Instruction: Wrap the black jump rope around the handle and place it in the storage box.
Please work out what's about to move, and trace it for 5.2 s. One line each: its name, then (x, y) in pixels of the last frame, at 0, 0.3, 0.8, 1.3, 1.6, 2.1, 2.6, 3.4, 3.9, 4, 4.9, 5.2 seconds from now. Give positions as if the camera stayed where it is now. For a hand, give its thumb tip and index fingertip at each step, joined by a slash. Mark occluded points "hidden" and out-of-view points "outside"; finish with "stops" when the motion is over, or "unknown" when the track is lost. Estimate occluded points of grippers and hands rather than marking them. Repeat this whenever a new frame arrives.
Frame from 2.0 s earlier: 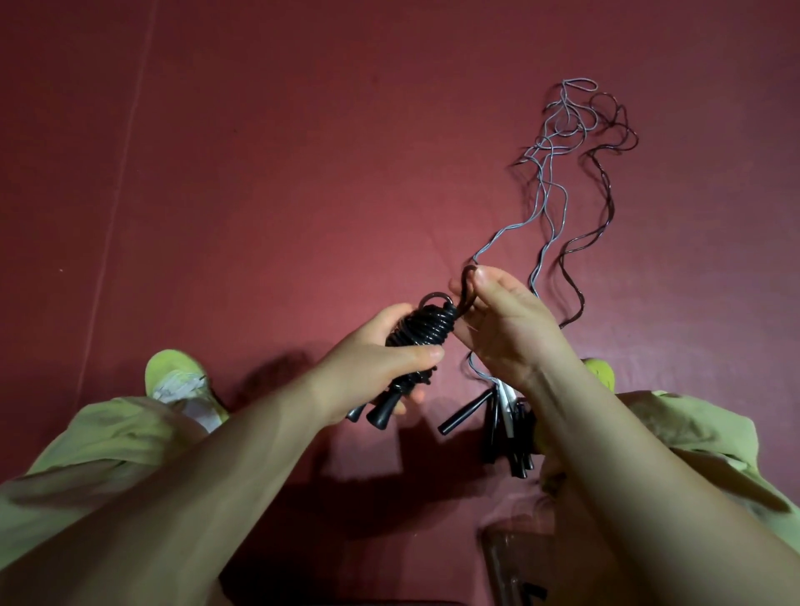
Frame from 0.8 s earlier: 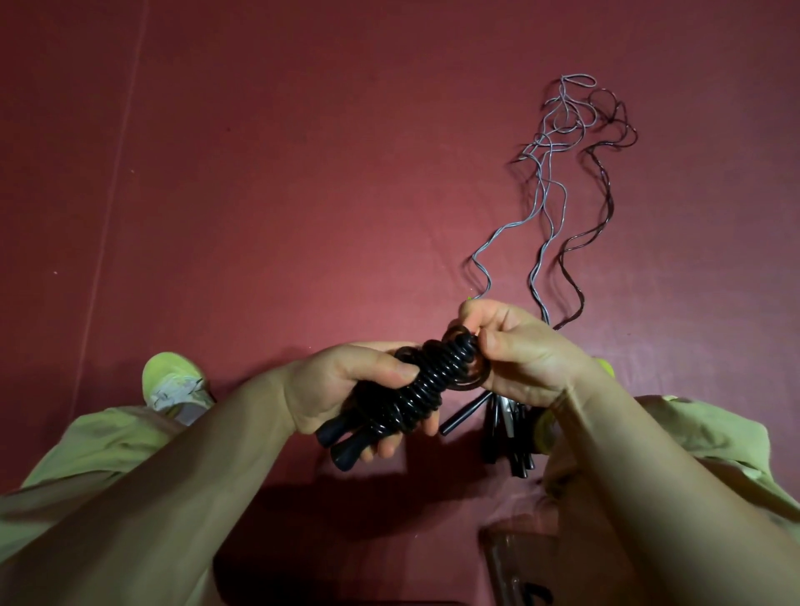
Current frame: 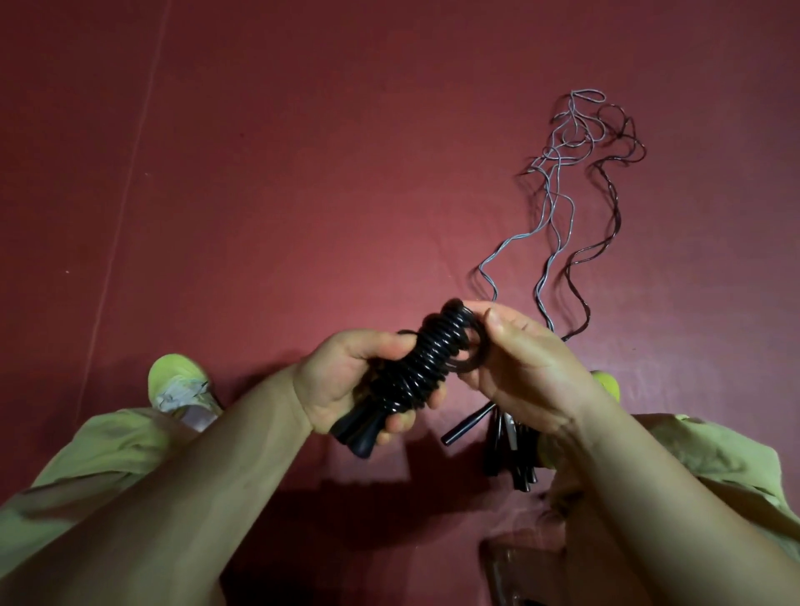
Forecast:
black jump rope: (414, 371) (416, 375) (408, 399) (414, 376) (421, 389) (437, 414) (606, 439) outside (642, 577) (647, 578) hidden hidden
left hand: (417, 355)/(458, 375) (420, 360)/(454, 388) (416, 385)/(448, 416) (421, 363)/(452, 385) (438, 382)/(457, 390) (472, 411)/(470, 397) (656, 433)/(642, 385) outside/(679, 560) (712, 594)/(659, 542) (719, 591)/(668, 540) (485, 325)/(464, 312) (438, 368)/(430, 366)
right hand: (487, 319)/(439, 317) (486, 335)/(463, 343) (487, 365)/(465, 369) (489, 334)/(442, 325) (468, 334)/(462, 344) (454, 336)/(473, 353) (777, 416)/(699, 398) outside (651, 575)/(649, 568) (654, 579)/(651, 570) (531, 321)/(521, 324) (480, 369)/(479, 381)

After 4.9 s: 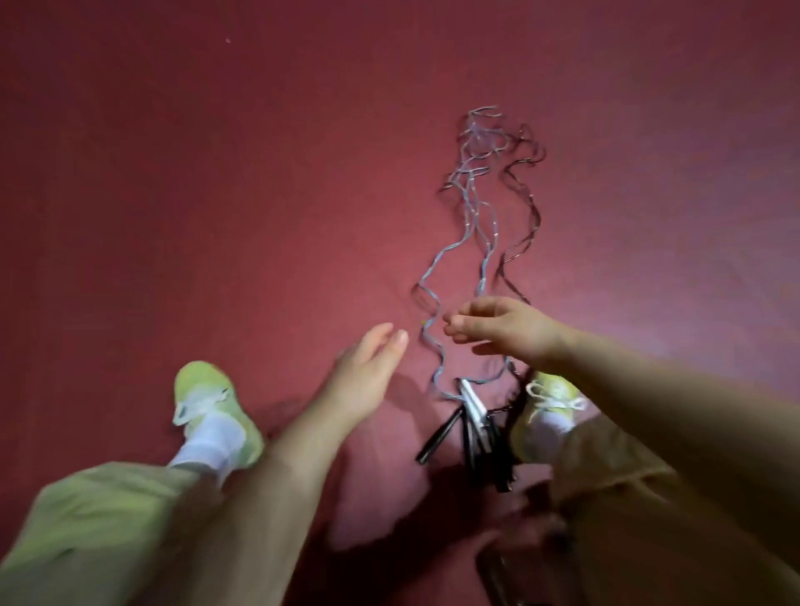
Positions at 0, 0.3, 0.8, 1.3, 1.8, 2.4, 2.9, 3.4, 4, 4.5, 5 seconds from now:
gray jump rope with black handles: (452, 419) (452, 419) (437, 426) (386, 402) (339, 467) (343, 429) (322, 379) (335, 423) (334, 399) (333, 391) (330, 383)
left hand: (405, 335)/(391, 327) (385, 388)/(381, 387) (387, 397)/(386, 404) (378, 351)/(379, 336) (382, 442)/(386, 455) (398, 413)/(396, 420) (352, 356)/(353, 356) (384, 434)/(385, 418) (354, 391)/(383, 391) (362, 377)/(371, 371) (370, 347)/(366, 351)
right hand: (450, 322)/(445, 327) (431, 379)/(433, 391) (429, 390)/(435, 403) (425, 317)/(422, 338) (413, 328)/(421, 357) (368, 333)/(399, 364) (398, 329)/(386, 382) (384, 388)/(368, 394) (375, 328)/(358, 345) (376, 338)/(403, 352) (363, 337)/(415, 368)

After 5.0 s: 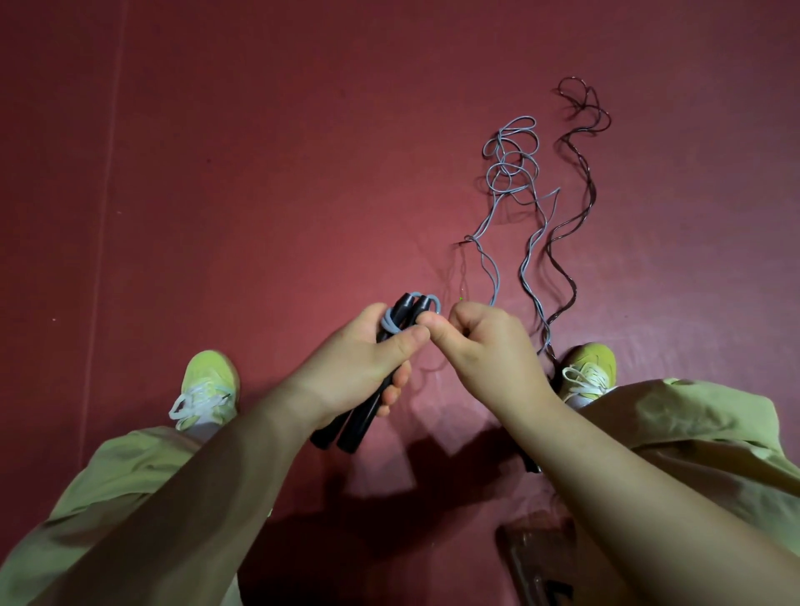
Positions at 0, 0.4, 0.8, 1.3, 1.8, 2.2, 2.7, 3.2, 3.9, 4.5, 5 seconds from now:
gray jump rope with black handles: (381, 356) (381, 354) (390, 375) (461, 427) (405, 371) (412, 354) (400, 334) (412, 355) (416, 357) (414, 341) (418, 351)
left hand: (424, 323)/(418, 326) (413, 309)/(426, 302) (422, 352)/(411, 362) (514, 432)/(480, 438) (436, 323)/(445, 348) (441, 355)/(439, 372) (421, 343)/(402, 361) (441, 386)/(416, 364) (421, 332)/(431, 384) (422, 350)/(395, 353) (415, 323)/(444, 386)
right hand: (418, 312)/(469, 347) (421, 293)/(453, 349) (450, 355)/(443, 356) (448, 371)/(476, 369) (442, 308)/(444, 339) (450, 281)/(452, 339) (437, 296)/(422, 355) (427, 306)/(438, 352) (438, 313)/(436, 354) (428, 304)/(423, 360) (451, 309)/(429, 329)

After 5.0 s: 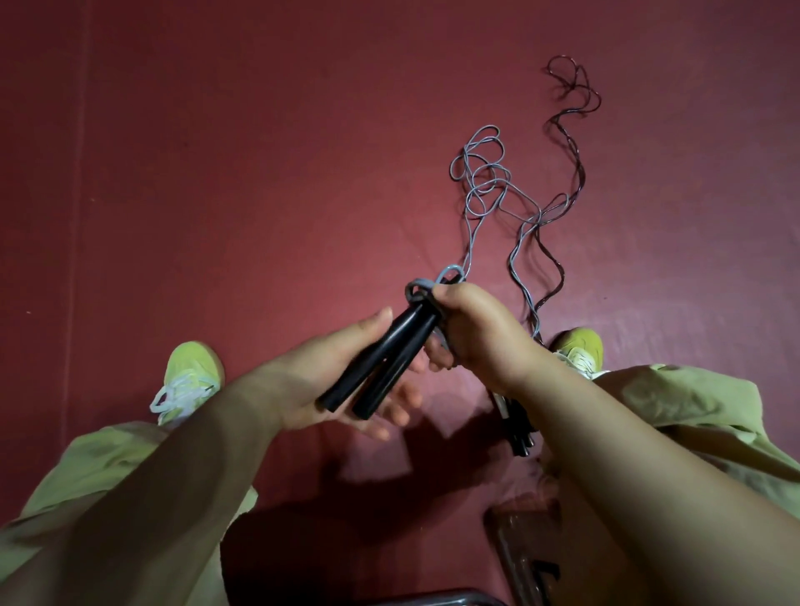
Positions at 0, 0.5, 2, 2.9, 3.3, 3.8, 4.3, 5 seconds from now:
gray jump rope with black handles: (398, 340) (400, 338) (400, 330) (396, 320) (419, 327) (419, 323) (428, 309) (452, 310)
left hand: (393, 312)/(425, 375) (390, 307)/(406, 372) (403, 311)/(412, 363) (411, 336)/(378, 323) (424, 324)/(433, 369) (399, 303)/(432, 370) (423, 314)/(400, 335) (420, 294)/(479, 379)
right hand: (430, 296)/(410, 317) (416, 299)/(414, 341) (421, 288)/(423, 335) (421, 277)/(417, 337) (435, 270)/(435, 329) (443, 271)/(441, 333) (450, 271)/(434, 332) (478, 283)/(445, 294)

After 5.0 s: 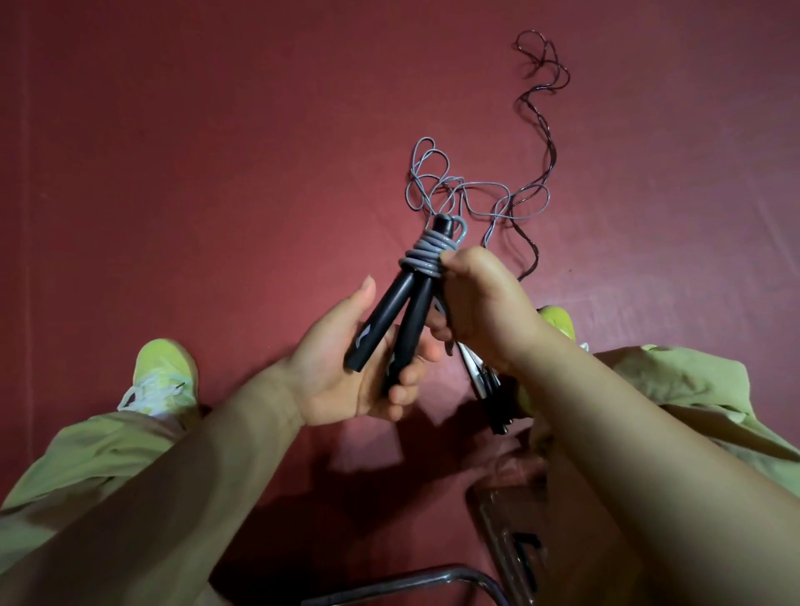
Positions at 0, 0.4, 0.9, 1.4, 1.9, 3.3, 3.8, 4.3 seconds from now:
gray jump rope with black handles: (410, 290) (398, 287) (404, 272) (408, 307) (401, 307) (392, 292) (394, 281) (408, 299)
left hand: (377, 275)/(437, 357) (360, 274)/(398, 343) (376, 265)/(384, 326) (404, 338)/(374, 339) (383, 296)/(409, 360) (373, 283)/(395, 341) (386, 297)/(364, 329) (389, 292)/(408, 349)
right hand: (434, 261)/(404, 275) (413, 265)/(416, 293) (423, 264)/(429, 309) (411, 274)/(424, 304) (409, 269)/(393, 324) (409, 265)/(390, 309) (412, 270)/(411, 317) (416, 275)/(411, 306)

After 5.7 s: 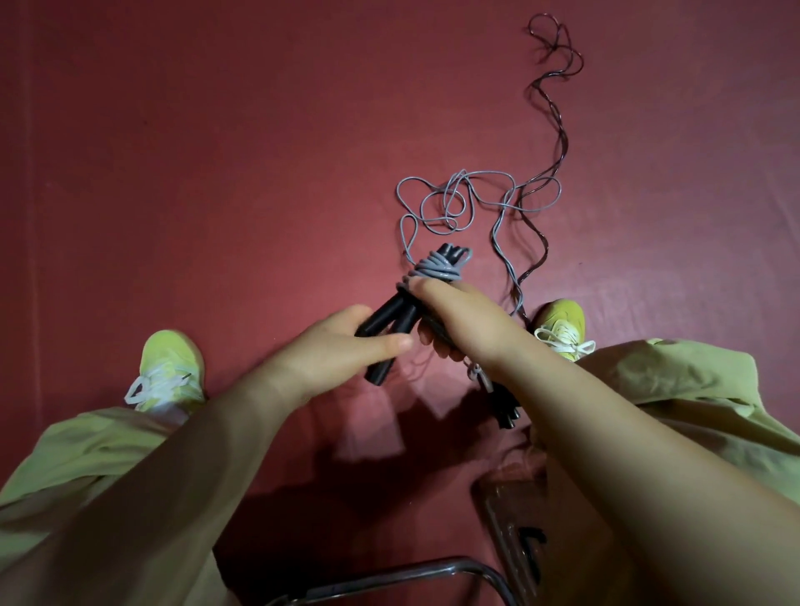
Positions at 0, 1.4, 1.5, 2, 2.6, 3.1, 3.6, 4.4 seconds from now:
gray jump rope with black handles: (412, 300) (414, 290) (418, 294) (413, 288) (404, 303) (414, 308) (412, 287) (404, 285)
left hand: (417, 337)/(395, 336) (393, 310)/(367, 328) (405, 329)/(370, 326) (371, 270)/(438, 354) (390, 304)/(401, 358) (427, 334)/(405, 347) (363, 276)/(430, 353) (381, 289)/(371, 341)
right hand: (404, 278)/(406, 319) (404, 268)/(409, 328) (401, 273)/(416, 320) (403, 261)/(396, 308) (406, 277)/(409, 345) (402, 271)/(423, 327) (408, 265)/(388, 324) (406, 263)/(394, 323)

